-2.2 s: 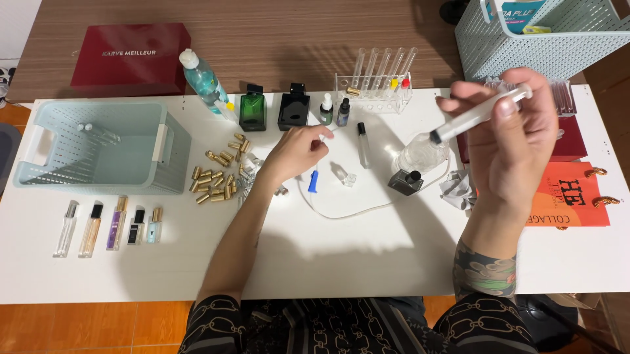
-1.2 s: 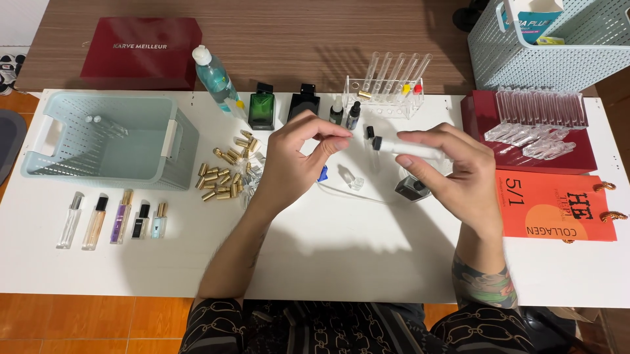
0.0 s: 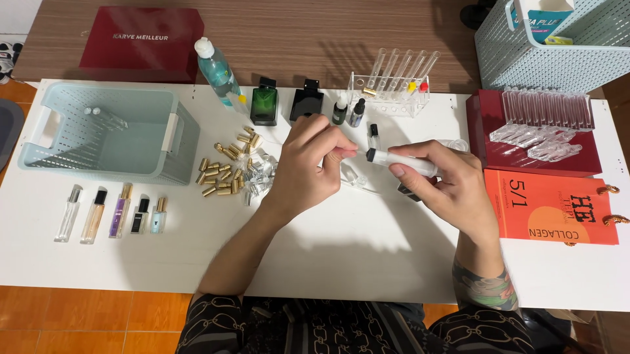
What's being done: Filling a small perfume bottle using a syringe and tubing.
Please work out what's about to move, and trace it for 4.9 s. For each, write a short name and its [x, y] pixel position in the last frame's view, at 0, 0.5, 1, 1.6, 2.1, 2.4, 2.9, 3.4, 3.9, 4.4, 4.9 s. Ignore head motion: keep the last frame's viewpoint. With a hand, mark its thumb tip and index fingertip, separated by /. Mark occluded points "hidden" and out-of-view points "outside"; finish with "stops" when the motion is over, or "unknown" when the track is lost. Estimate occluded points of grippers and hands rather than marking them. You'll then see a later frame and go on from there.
clear plastic syringe: [402, 162] [398, 162] [473, 148] [516, 136] [525, 132] [511, 127] [380, 166] [358, 155] [362, 143] [360, 137] [332, 155]
clear tubing with blue connector: [345, 181] [347, 179] [338, 156] [368, 145] [374, 153] [365, 133] [323, 156] [314, 140] [305, 139] [287, 141] [276, 126]
left hand: [338, 147]/[347, 151] [334, 147]/[347, 151] [369, 148]/[372, 135] [370, 151]/[371, 155] [370, 164]/[385, 143] [368, 173]/[358, 113] [341, 152]/[370, 152] [330, 140]/[359, 147] [337, 130]/[370, 125] [335, 125]/[361, 129] [296, 123]/[328, 135]
right hand: [396, 169]/[400, 153] [392, 168]/[397, 154] [464, 149]/[467, 139] [529, 136]/[526, 132] [544, 128]/[534, 128] [528, 124]/[521, 122] [382, 185]/[397, 146] [339, 328]/[336, 331] [346, 299]/[367, 278] [375, 157]/[387, 153] [344, 180]/[354, 177]

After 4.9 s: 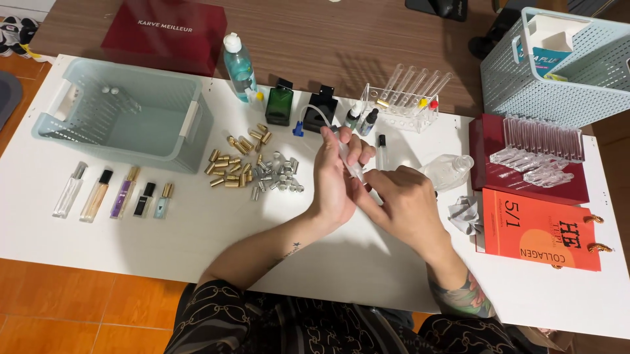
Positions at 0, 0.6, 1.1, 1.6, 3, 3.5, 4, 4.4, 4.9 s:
clear plastic syringe: [349, 162] [343, 164] [343, 167] [347, 168] [588, 147] [585, 200] [495, 146] [485, 151] [473, 161]
clear tubing with blue connector: [298, 129] [306, 125] [305, 125] [309, 127] [409, 130] [412, 240] [368, 223] [359, 219] [362, 217]
left hand: [318, 128]/[347, 143] [310, 116]/[333, 135] [309, 115]/[330, 134] [314, 118]/[335, 136] [407, 195]/[387, 133] [374, 261]/[405, 217] [392, 181]/[395, 177] [400, 181]/[400, 179] [401, 180]/[397, 176]
right hand: [359, 187]/[368, 185] [356, 204]/[377, 211] [360, 213]/[381, 220] [366, 216]/[386, 220] outside [621, 191]/[593, 170] [507, 146]/[487, 147] [540, 141]/[492, 172] [550, 150]/[487, 187]

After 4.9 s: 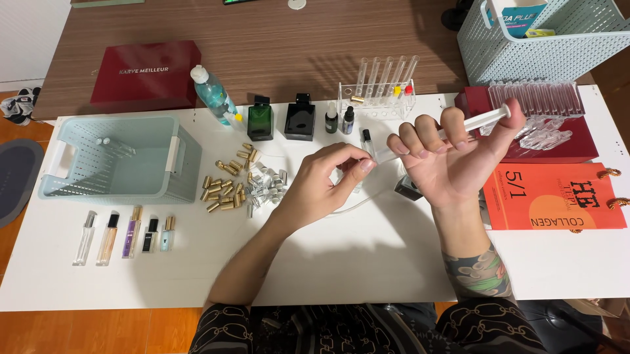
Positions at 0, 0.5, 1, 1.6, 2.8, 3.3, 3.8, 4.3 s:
clear plastic syringe: [445, 134] [441, 135] [444, 143] [440, 152] [353, 190] [366, 180] [370, 181] [373, 173]
clear tubing with blue connector: [340, 210] [341, 210] [349, 205] [347, 206] [327, 180] [335, 174] [338, 170] [348, 177]
left hand: [370, 167]/[368, 164] [373, 169]/[372, 160] [372, 172]/[371, 166] [369, 177]/[370, 178] [274, 108]/[294, 111] [333, 160]/[342, 158] [336, 161]/[342, 161] [341, 161]/[347, 163]
right hand: [523, 107]/[463, 158] [512, 106]/[461, 161] [524, 114]/[463, 167] [520, 119]/[459, 168] [336, 206]/[336, 182] [340, 193]/[341, 172] [341, 184]/[348, 176] [340, 176]/[361, 173]

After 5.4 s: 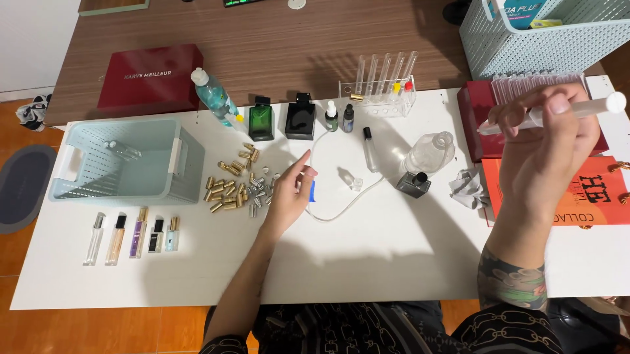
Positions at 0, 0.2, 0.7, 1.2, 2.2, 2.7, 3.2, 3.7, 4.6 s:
clear plastic syringe: [549, 115] [541, 116] [533, 104] [511, 104] [511, 105] [493, 108] [496, 112] [503, 112] [496, 125]
left hand: [313, 173]/[309, 152] [317, 179]/[316, 157] [319, 183]/[320, 165] [321, 183]/[323, 169] [322, 174]/[315, 172] outside/[392, 333] outside outside outside
right hand: [555, 106]/[537, 122] [547, 107]/[532, 125] [547, 98]/[532, 109] [593, 96]/[521, 138] [562, 82]/[520, 129] [538, 79]/[510, 124] [542, 84]/[509, 129] [547, 88]/[517, 133] [537, 98]/[512, 143]

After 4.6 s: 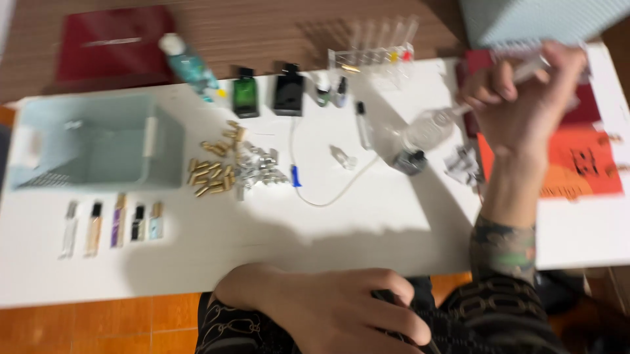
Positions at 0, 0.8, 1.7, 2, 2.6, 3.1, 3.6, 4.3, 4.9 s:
clear plastic syringe: [500, 85] [499, 77] [491, 77] [488, 72] [488, 65] [481, 75] [500, 70] [455, 75] [435, 83]
small clear glass perfume bottle: [346, 161] [346, 161] [346, 161] [346, 161] [346, 150] [375, 130] [370, 125] [360, 136] [362, 140]
left hand: outside [388, 328]/[408, 337] [378, 329]/[404, 337] [358, 163]/[357, 142] [350, 163]/[350, 148] [373, 145]/[373, 125] [369, 140]/[361, 114] [368, 151]/[361, 127] [372, 154]/[366, 130]
right hand: [551, 51]/[514, 105] [552, 49]/[510, 103] [531, 45]/[508, 93] [525, 40]/[505, 86] [519, 32]/[505, 79] [515, 36]/[505, 72] [543, 30]/[510, 69] [459, 69]/[498, 26] [440, 78]/[475, 36]

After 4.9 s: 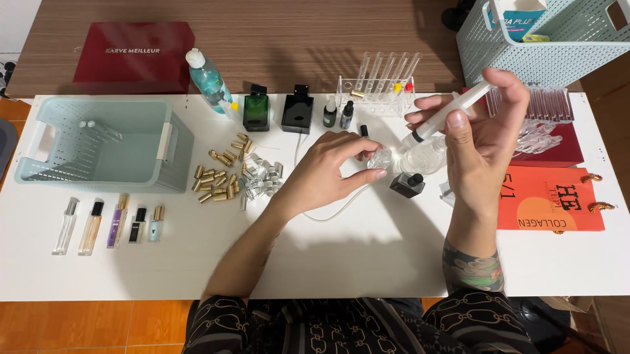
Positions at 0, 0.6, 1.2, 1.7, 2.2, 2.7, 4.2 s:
clear plastic syringe: [446, 116] [445, 119] [438, 120] [434, 123] [426, 129] [422, 131] [411, 134]
right hand: [451, 112]/[482, 80] [445, 112]/[482, 87] [436, 114]/[469, 88] [435, 115]/[470, 89] [433, 116]/[455, 109] [433, 121]/[452, 115] [417, 131]/[429, 110]

